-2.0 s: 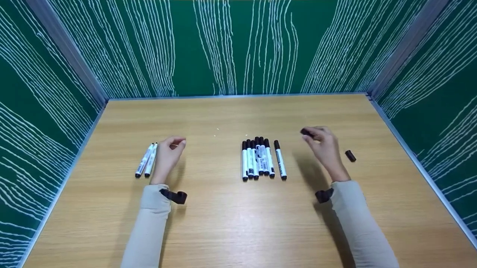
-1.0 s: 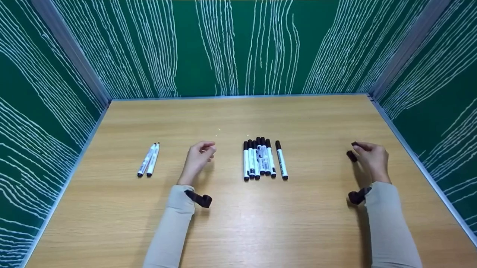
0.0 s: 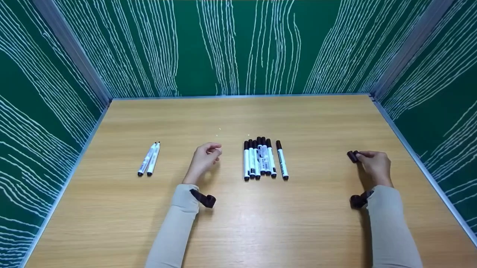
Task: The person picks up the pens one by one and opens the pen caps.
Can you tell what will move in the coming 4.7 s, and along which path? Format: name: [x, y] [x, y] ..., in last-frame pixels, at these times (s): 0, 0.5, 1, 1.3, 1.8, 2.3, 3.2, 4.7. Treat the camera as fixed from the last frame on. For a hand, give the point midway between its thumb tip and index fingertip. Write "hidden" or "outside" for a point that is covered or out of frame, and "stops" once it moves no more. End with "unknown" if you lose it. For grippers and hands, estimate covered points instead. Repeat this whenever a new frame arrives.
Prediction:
white marker pen: [247, 163] [247, 163] [247, 163] [247, 163] [247, 163] [247, 162] [241, 163] [234, 145]
black marker cap: [246, 145] [246, 145] [246, 145] [246, 145] [246, 145] [246, 145] [245, 145] [247, 135]
left hand: [231, 147] [236, 149] [246, 151] [250, 150] [255, 152] [258, 156] [251, 160] [248, 144]

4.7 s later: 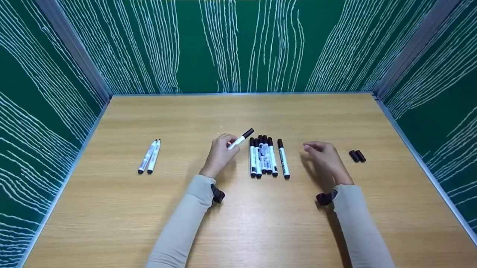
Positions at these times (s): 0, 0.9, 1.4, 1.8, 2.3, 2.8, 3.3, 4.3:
white marker pen: [235, 144] [247, 148] [247, 146] [248, 145] [247, 144] [248, 146] stops
black marker cap: [248, 133] [263, 147] stops
left hand: [249, 142] [258, 147] stops
right hand: [314, 144] [295, 147] [279, 144] [272, 144] [267, 144] stops

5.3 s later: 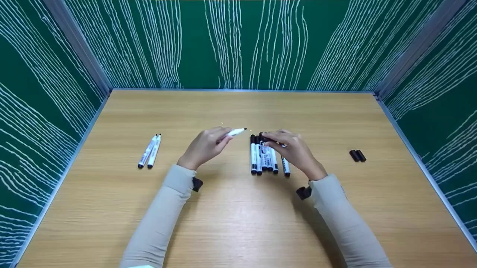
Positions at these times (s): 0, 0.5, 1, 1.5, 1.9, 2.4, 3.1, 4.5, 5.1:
white marker pen: [231, 134] [208, 125] [175, 119] [148, 122] [139, 135] [142, 148] stops
left hand: [242, 134] [219, 124] [187, 117] [158, 122] [150, 135] [155, 143] stops

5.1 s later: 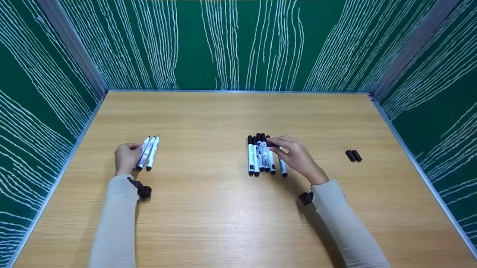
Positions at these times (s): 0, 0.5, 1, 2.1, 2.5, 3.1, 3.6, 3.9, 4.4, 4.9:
black marker cap: [272, 144] [273, 144] [275, 143] [312, 133] [338, 135] [361, 144] [363, 153] stops
left hand: [151, 146] [150, 146] [143, 141] [175, 127] [198, 132] [215, 139] [218, 141] stops
right hand: [278, 144] [279, 144] [281, 142] [319, 131] [345, 133] [370, 141] [374, 150] [373, 151] [374, 151] [377, 149]

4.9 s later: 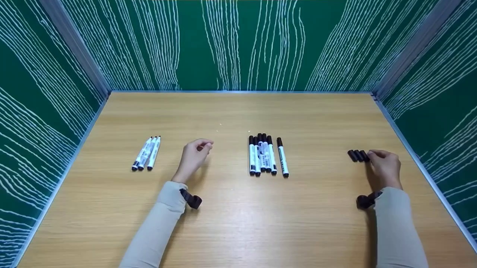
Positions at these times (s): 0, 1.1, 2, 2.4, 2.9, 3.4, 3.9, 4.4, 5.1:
white marker pen: [252, 157] [252, 157] [252, 157] [250, 157] [243, 155] [236, 147] [231, 132] [230, 127] [238, 126]
black marker cap: [251, 140] [251, 140] [251, 139] [251, 139] [250, 140] [247, 137] [242, 121] [245, 118] [255, 122]
left hand: [222, 142] [249, 142] [261, 151] [260, 152] [255, 152] [247, 147] [242, 132] [242, 125] [249, 126]
right hand: [380, 149] [368, 135] [346, 130] [343, 132] [343, 134] [342, 136] [336, 137] [330, 136] [310, 131]

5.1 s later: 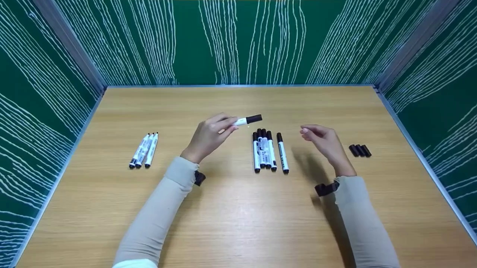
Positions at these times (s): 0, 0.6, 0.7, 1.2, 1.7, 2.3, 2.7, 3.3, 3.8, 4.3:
white marker pen: [237, 123] [241, 127] [241, 128] [240, 129] [242, 131] [243, 134] [242, 135] [243, 137] [244, 136] [238, 134]
black marker cap: [254, 118] [258, 125] [258, 126] [258, 128] [259, 131] [259, 134] [259, 136] [259, 136] [262, 135] [266, 133]
left hand: [248, 122] [252, 127] [252, 127] [251, 128] [252, 130] [253, 133] [253, 135] [253, 136] [253, 136] [248, 134]
right hand: [311, 127] [283, 126] [280, 127] [267, 127] [263, 131] [264, 133] [264, 134] [265, 136] [268, 133] [273, 132]

